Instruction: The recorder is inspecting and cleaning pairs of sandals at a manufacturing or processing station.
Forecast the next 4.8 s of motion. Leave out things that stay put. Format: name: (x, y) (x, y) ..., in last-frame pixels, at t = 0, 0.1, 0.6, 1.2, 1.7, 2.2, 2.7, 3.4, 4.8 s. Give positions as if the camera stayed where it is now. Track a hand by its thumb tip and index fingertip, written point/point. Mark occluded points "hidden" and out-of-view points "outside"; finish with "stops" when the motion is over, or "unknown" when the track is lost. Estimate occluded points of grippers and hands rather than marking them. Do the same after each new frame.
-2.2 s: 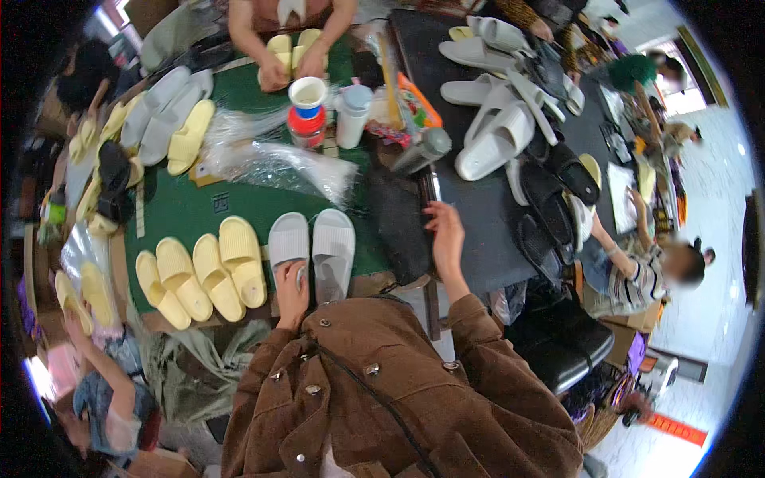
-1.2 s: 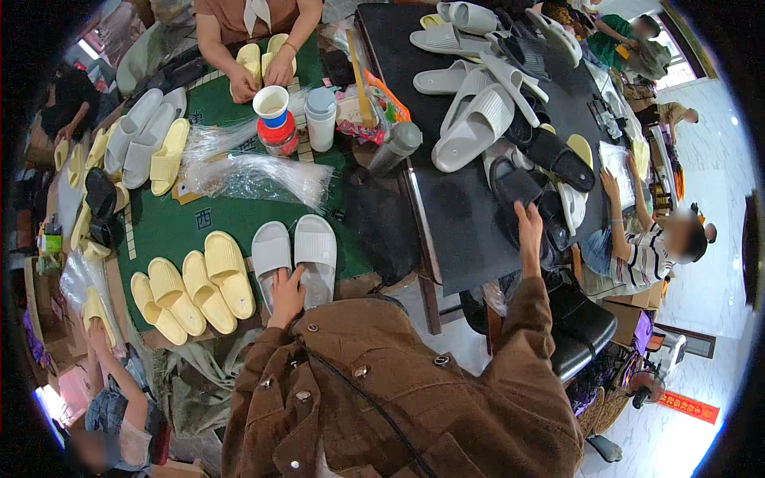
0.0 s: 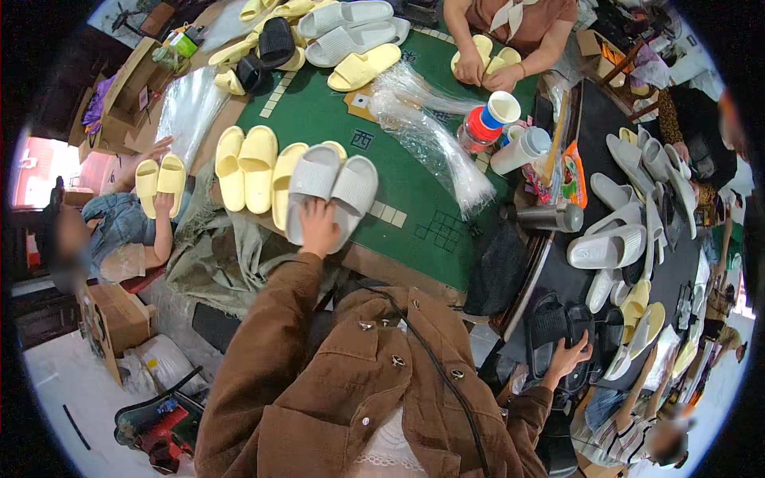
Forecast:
pair of grey slide sandals: (332, 191) (312, 187) (272, 160) (287, 154) stops
pair of black slide sandals: (552, 332) (552, 332) (553, 332) (532, 317) (432, 222) (411, 219) (413, 232) (415, 225) (415, 225)
left hand: (334, 226)/(333, 203) (314, 217)/(313, 195) (267, 174)/(266, 158) (362, 200)/(367, 187) (368, 205)/(366, 188) (387, 212)/(393, 180) (396, 229)/(414, 209) (434, 263)/(442, 245) (385, 269)/(386, 265)
right hand: (564, 340)/(588, 331) (567, 339)/(592, 337) (566, 338)/(583, 331) (546, 322)/(550, 312) (438, 217)/(446, 211) (449, 251)/(454, 236) (474, 233)/(465, 223) (476, 238)/(473, 232) (441, 280)/(441, 275)

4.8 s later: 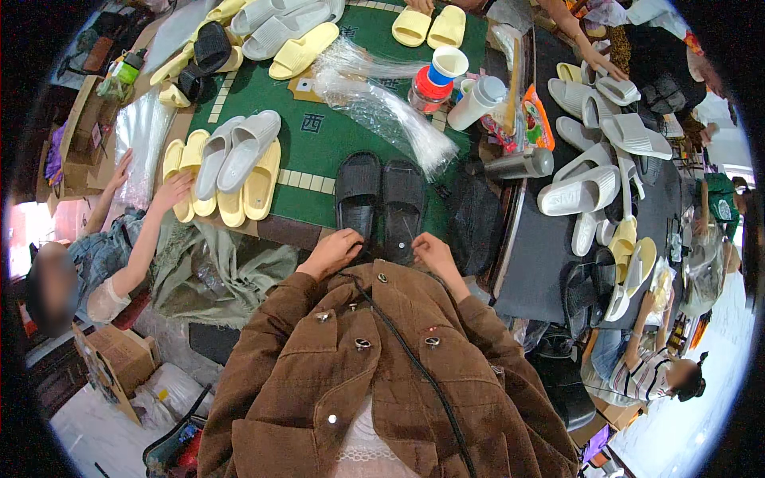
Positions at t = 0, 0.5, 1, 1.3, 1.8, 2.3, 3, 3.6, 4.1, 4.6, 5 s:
left hand: (359, 247)/(359, 242) (370, 238)/(367, 224) (386, 218)/(371, 203) (382, 210)/(371, 208) (386, 222)/(377, 220) (379, 229)/(370, 229) (379, 235)/(373, 233) (379, 234)/(373, 232) (372, 231)/(369, 215) (359, 228)/(363, 208) (364, 235)/(371, 222)
right hand: (418, 247)/(417, 241) (405, 229)/(403, 216) (384, 219)/(389, 204) (388, 224)/(388, 207) (410, 176)/(410, 174) (398, 175)/(396, 160) (396, 175)/(395, 164) (385, 180)/(382, 177) (389, 176)/(386, 175) (415, 175)/(411, 173) (557, 236)/(554, 230)

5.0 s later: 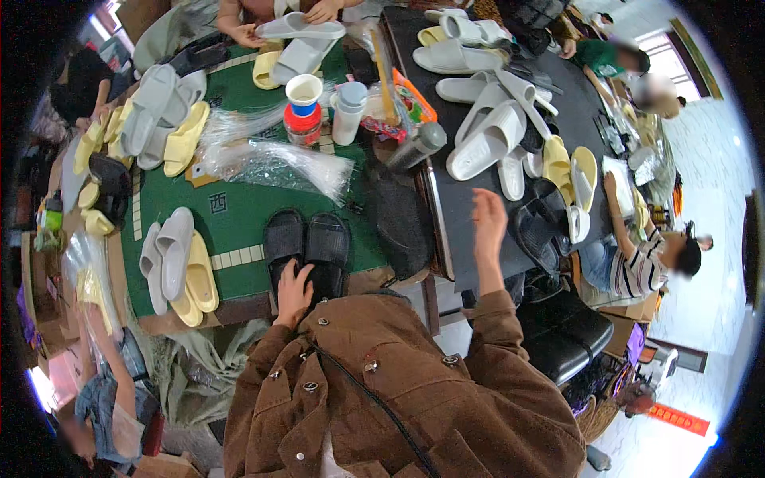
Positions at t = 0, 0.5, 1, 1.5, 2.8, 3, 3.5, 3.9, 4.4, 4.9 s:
pair of black slide sandals: (306, 251) (272, 244) (210, 253) (211, 252) (210, 260) stops
pair of black slide sandals: (541, 227) (543, 225) (537, 222) (526, 235) (457, 249) (416, 254) (309, 240) stops
left hand: (308, 281)/(307, 267) (278, 269)/(272, 254) (210, 270)/(204, 257) (238, 275)/(223, 258) (287, 270)/(279, 254) (291, 275)/(285, 257) (280, 272)/(262, 256) (289, 257)/(283, 243) (333, 262)/(333, 248) (294, 290)/(297, 286)
right hand: (481, 198)/(475, 193) (551, 250)/(555, 243) (556, 250)/(556, 246) (518, 242)/(521, 248) (477, 247)/(484, 242) (441, 248)/(445, 243) (330, 256)/(329, 245) (349, 246)/(345, 239) (352, 228)/(348, 227) (403, 215)/(402, 210)

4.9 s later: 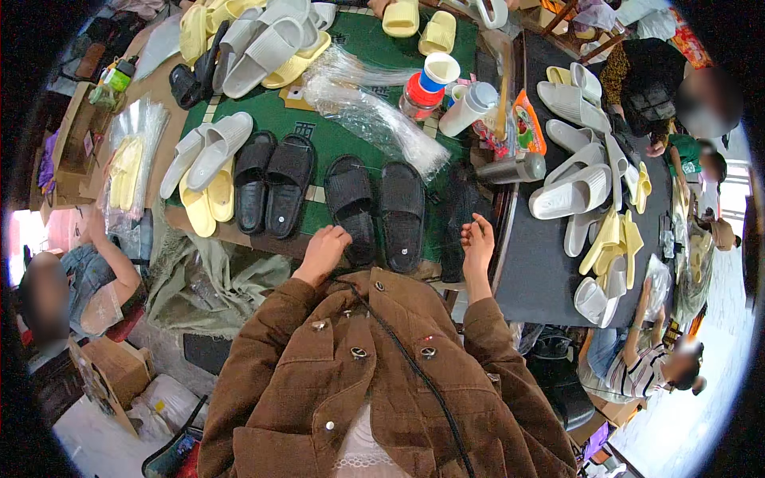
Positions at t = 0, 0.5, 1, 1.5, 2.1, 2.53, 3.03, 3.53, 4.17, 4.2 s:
left hand: (343, 245)/(347, 242) (363, 243)/(361, 224) (383, 224)/(367, 202) (366, 225)/(363, 211) (371, 223)/(363, 214) (373, 230)/(369, 222) (373, 237)/(369, 227) (376, 239)/(371, 232) stops
right hand: (475, 223)/(475, 219) (402, 234)/(401, 224) (380, 223)/(383, 212) (369, 235)/(368, 230) (392, 210)/(389, 205) (395, 191)/(397, 197) (386, 205)/(391, 206) (391, 207)/(397, 207) (402, 188)/(394, 184) (402, 187)/(394, 183)

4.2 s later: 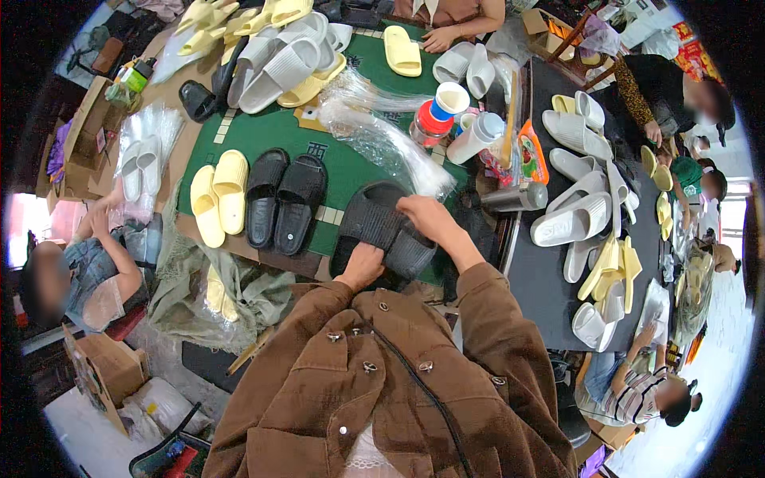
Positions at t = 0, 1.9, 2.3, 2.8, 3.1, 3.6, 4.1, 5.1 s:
pair of black slide sandals: (386, 229) (373, 228) (372, 230) (368, 219) (270, 183) (245, 183) (246, 190) (246, 190)
light grey slide sandal: (571, 221) (571, 221) (571, 221) (571, 221) (571, 221) (570, 219) (593, 270) (457, 220)
light grey slide sandal: (575, 190) (575, 190) (575, 190) (575, 190) (575, 190) (575, 190) (573, 233) (382, 178)
left hand: (378, 263)/(375, 259) (365, 248)/(359, 233) (370, 254)/(364, 232) (355, 237)/(351, 234) (258, 196)/(252, 196) (252, 200)/(234, 187) (322, 228)/(320, 209) (363, 222)/(351, 197)
right hand: (407, 212)/(400, 208) (432, 246)/(428, 251) (467, 259)/(468, 271) (544, 277)/(538, 284) (564, 283)/(565, 272) (566, 229)/(560, 236) (597, 285)/(592, 276) (476, 243)/(467, 232)

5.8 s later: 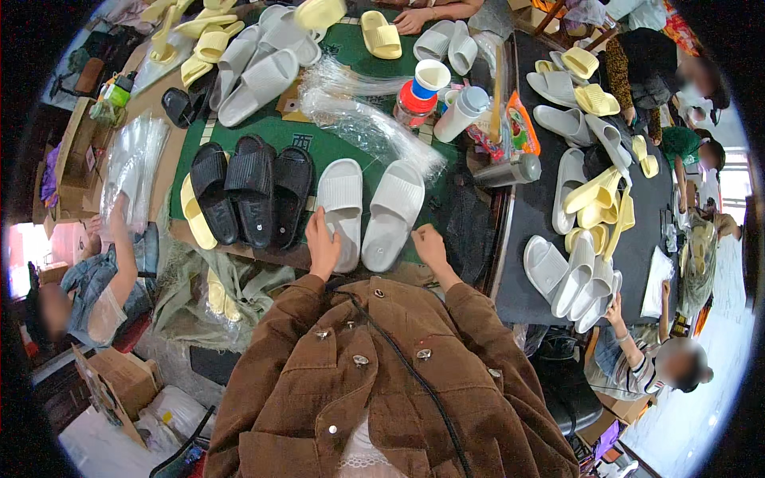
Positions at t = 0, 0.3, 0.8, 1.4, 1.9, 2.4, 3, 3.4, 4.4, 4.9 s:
light grey slide sandal: (393, 215) (394, 216) (390, 224) (402, 229) (402, 229) (402, 229) (402, 229) (401, 225) (396, 222) (396, 221)
light grey slide sandal: (341, 213) (341, 214) (346, 216) (355, 216) stops
left hand: (333, 233)/(318, 209) (338, 237)/(329, 218) (367, 233)/(360, 216) (363, 237)/(364, 222) (396, 232)/(399, 221) (343, 235)/(345, 229) (365, 250)/(361, 228) (384, 249)/(367, 219) (381, 232)/(368, 226) (380, 233)/(369, 227)
right hand: (411, 234)/(418, 234) (418, 214)/(426, 192) (410, 223)/(406, 201) (421, 190)/(409, 186) (429, 204)/(410, 199) (496, 215)/(487, 203) (403, 253)/(401, 248) (392, 245)/(391, 228) (381, 249)/(382, 226) (381, 252)/(382, 224)

